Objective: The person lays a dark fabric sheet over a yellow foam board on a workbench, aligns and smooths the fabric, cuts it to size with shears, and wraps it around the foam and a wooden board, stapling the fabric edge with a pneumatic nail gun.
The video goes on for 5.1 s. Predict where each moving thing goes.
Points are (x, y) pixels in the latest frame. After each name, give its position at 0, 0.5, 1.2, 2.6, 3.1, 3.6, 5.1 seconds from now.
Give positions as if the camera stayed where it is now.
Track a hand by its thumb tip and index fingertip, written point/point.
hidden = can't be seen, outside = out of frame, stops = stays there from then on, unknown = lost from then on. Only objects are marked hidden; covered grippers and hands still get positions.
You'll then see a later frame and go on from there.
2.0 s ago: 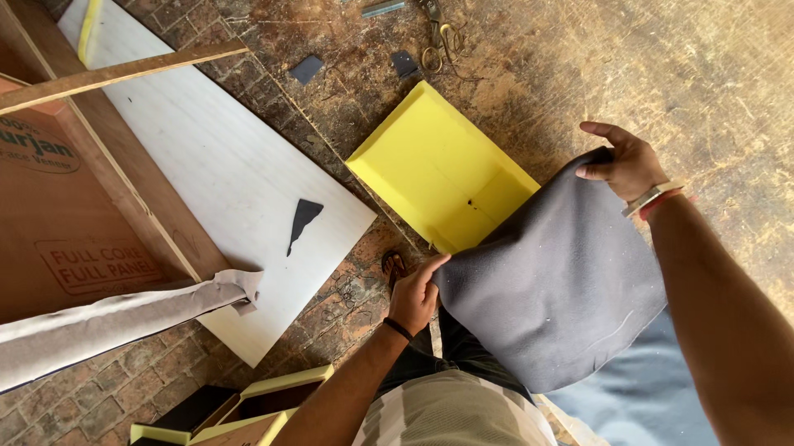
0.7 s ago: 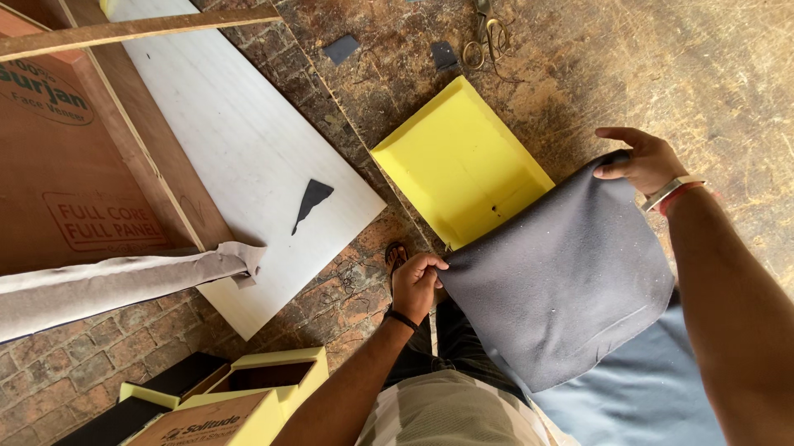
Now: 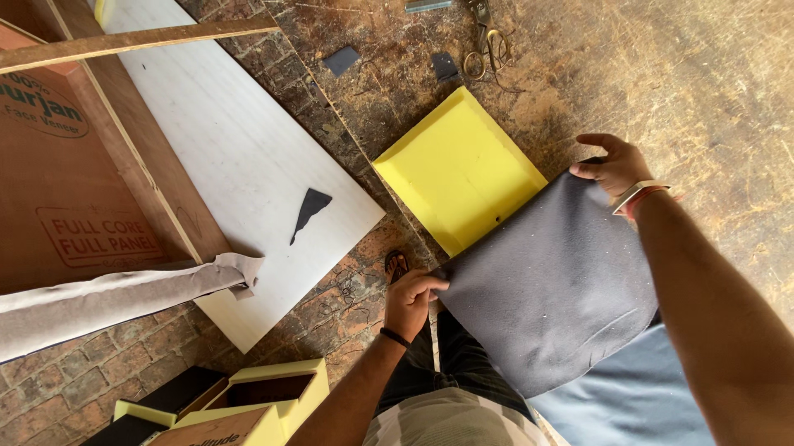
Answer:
long dark grey fabric sheet: (564, 304) (564, 310) (562, 315) (575, 319) (581, 314) (564, 302) (580, 315)
left hand: (430, 281)/(444, 286) (430, 283)/(454, 277) (427, 287)/(440, 288) (534, 251)/(521, 210) (534, 253)/(516, 206) (490, 269)/(474, 234) (454, 279)/(448, 243)
right hand: (571, 171)/(576, 139) (572, 179)/(571, 145) (569, 178)/(572, 145) (533, 218)/(523, 198) (528, 213)/(521, 194) (496, 243)/(481, 220) (479, 255)/(471, 235)

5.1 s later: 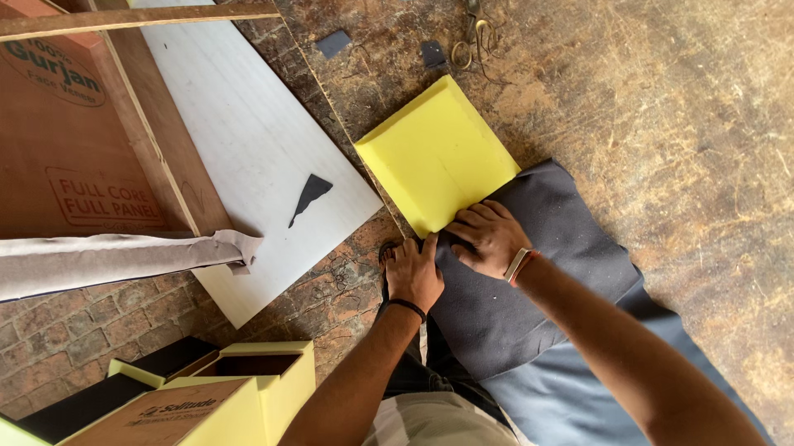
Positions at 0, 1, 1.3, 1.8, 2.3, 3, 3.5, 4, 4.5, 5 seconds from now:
long dark grey fabric sheet: (552, 316) (554, 318) (562, 343) (588, 374) (590, 355) (526, 297) (510, 309) (541, 363) (551, 365) (547, 345)
left hand: (432, 270)/(429, 234) (421, 257)/(428, 236) (417, 269)/(420, 244) (519, 385)/(523, 335) (488, 310)/(488, 285) (391, 177)/(378, 169) (367, 171)/(357, 172) (443, 259)/(465, 248) (446, 297)/(478, 259) (542, 386)/(571, 353)
right hand: (456, 246)/(450, 226) (430, 257)/(455, 238) (446, 258)/(439, 232) (605, 329)/(607, 323) (549, 275)/(585, 276) (420, 128)/(440, 118) (453, 272)/(490, 254) (485, 359)/(539, 374) (591, 409)/(644, 430) outside

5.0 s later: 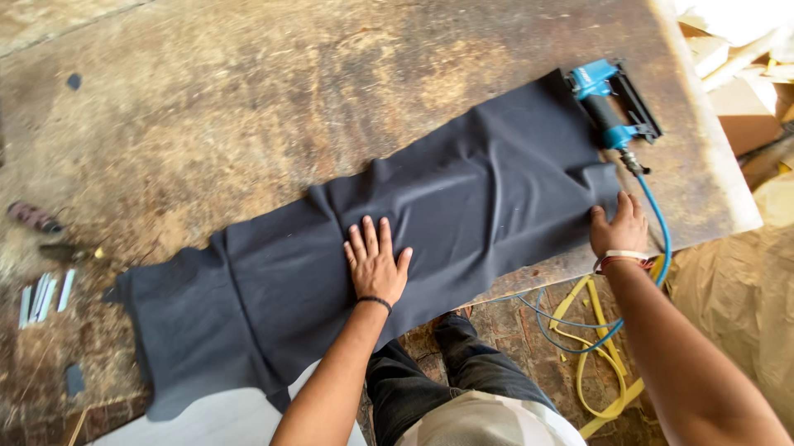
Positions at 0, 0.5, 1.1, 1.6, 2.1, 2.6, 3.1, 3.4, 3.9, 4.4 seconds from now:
long dark grey fabric sheet: (378, 235) (386, 235) (392, 232) (349, 253) (311, 277) (322, 289) (335, 283) (346, 284) (351, 288) (356, 290)
left hand: (408, 250)/(383, 219) (463, 222)/(446, 186) (461, 220)/(439, 184) (427, 191)/(418, 176) (296, 259)/(284, 245) (297, 251)/(280, 223) (425, 230)/(418, 226) (382, 180)/(380, 150) (414, 166)/(408, 169) (425, 161)/(430, 148)
right hand: (593, 204)/(623, 188) (600, 168)/(607, 174) (632, 153)/(643, 150) (475, 210)/(465, 179) (432, 304)/(417, 275) (462, 326)/(463, 320) (454, 292)/(464, 283) (454, 316)/(466, 303) (472, 303)/(488, 299) (475, 310)/(499, 298)

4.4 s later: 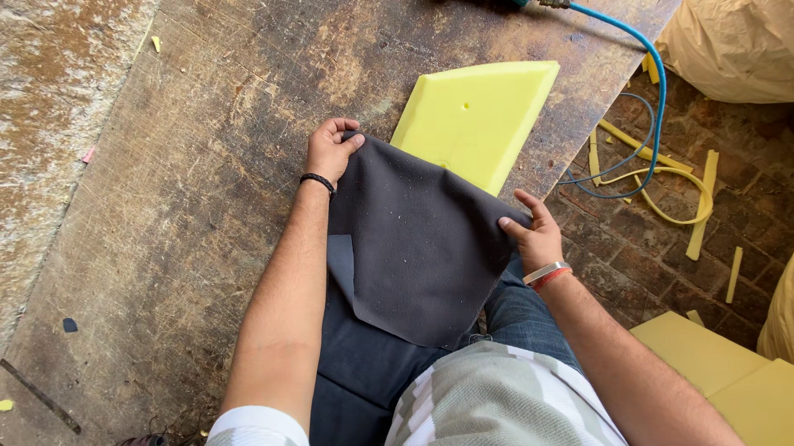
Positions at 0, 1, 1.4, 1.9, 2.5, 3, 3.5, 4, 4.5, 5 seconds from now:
long dark grey fabric sheet: (397, 285) (411, 286) (410, 285) (401, 279) (399, 276) (404, 269) (382, 276) (395, 278) (375, 287) (351, 296)
left hand: (362, 135)/(357, 121) (353, 143)/(347, 134) (401, 174)/(401, 150) (454, 202)/(463, 176) (452, 206)/(460, 182) (413, 180)/(418, 151) (410, 180)/(399, 148) (407, 172)/(394, 148) (397, 201)/(366, 176) (369, 274)/(336, 258)
right hand: (505, 219)/(517, 193) (516, 212)/(529, 198) (520, 209)/(544, 197) (467, 225)/(473, 188) (467, 225)/(473, 189) (426, 215)/(420, 168) (419, 214)/(411, 160) (458, 216)/(469, 181) (471, 203)/(471, 176) (423, 204)/(416, 152)

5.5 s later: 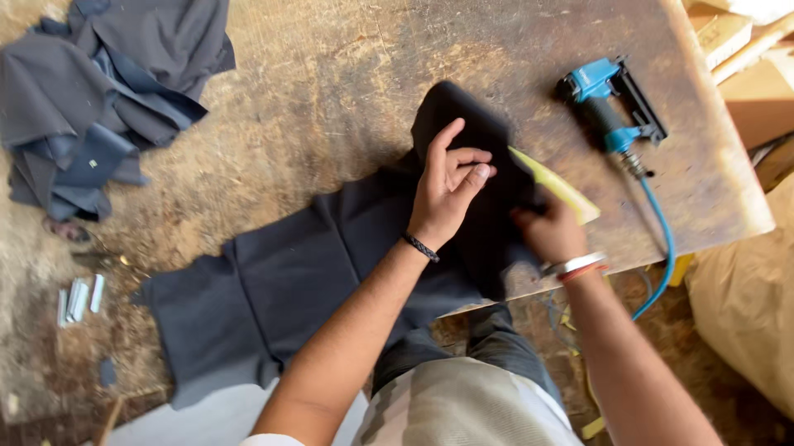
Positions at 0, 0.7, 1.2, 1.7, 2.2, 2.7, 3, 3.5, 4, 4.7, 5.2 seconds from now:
long dark grey fabric sheet: (360, 254) (395, 237) (386, 232) (381, 236) (339, 242) (262, 269) stops
spool of brown thread: (67, 230) (67, 230) (67, 230) (67, 230) (67, 230) (67, 230) (66, 214) (129, 225) (197, 202) (184, 177) (184, 177)
left hand: (477, 177)/(458, 133) (481, 250)/(467, 213) (491, 290)/(488, 265) (388, 264)/(360, 242) (315, 264)/(290, 248) (138, 236)/(133, 234) (120, 217)/(99, 213) (159, 246)/(159, 233) (221, 232)/(245, 233) (228, 308)/(239, 306) (307, 337)/(312, 336)
right hand: (521, 215)/(528, 195) (596, 207)/(603, 187) (434, 215)/(425, 178) (467, 226)/(468, 184) (397, 248)/(386, 217) (305, 260)/(314, 219) (307, 263)/(321, 223) (269, 254)/(271, 209) (203, 203)/(208, 185) (217, 278)/(228, 273) (239, 211)/(245, 206)

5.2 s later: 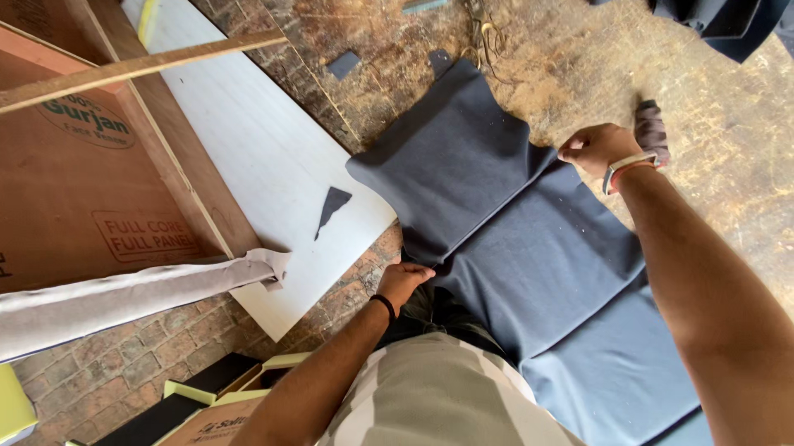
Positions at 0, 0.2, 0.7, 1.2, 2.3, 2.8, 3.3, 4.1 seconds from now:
left hand: (433, 270)/(433, 270) (425, 278)/(423, 280) (468, 216)/(467, 185) (581, 198)/(578, 212) (589, 90)/(597, 103) (557, 103)/(565, 114) outside (520, 147)/(516, 145)
right hand: (562, 154)/(565, 153) (573, 147)/(575, 147) (538, 180)/(536, 177) (727, 264)/(728, 258) (762, 331)/(780, 336) (607, 156)/(588, 160) (604, 173)/(597, 173) (522, 149)/(516, 160)

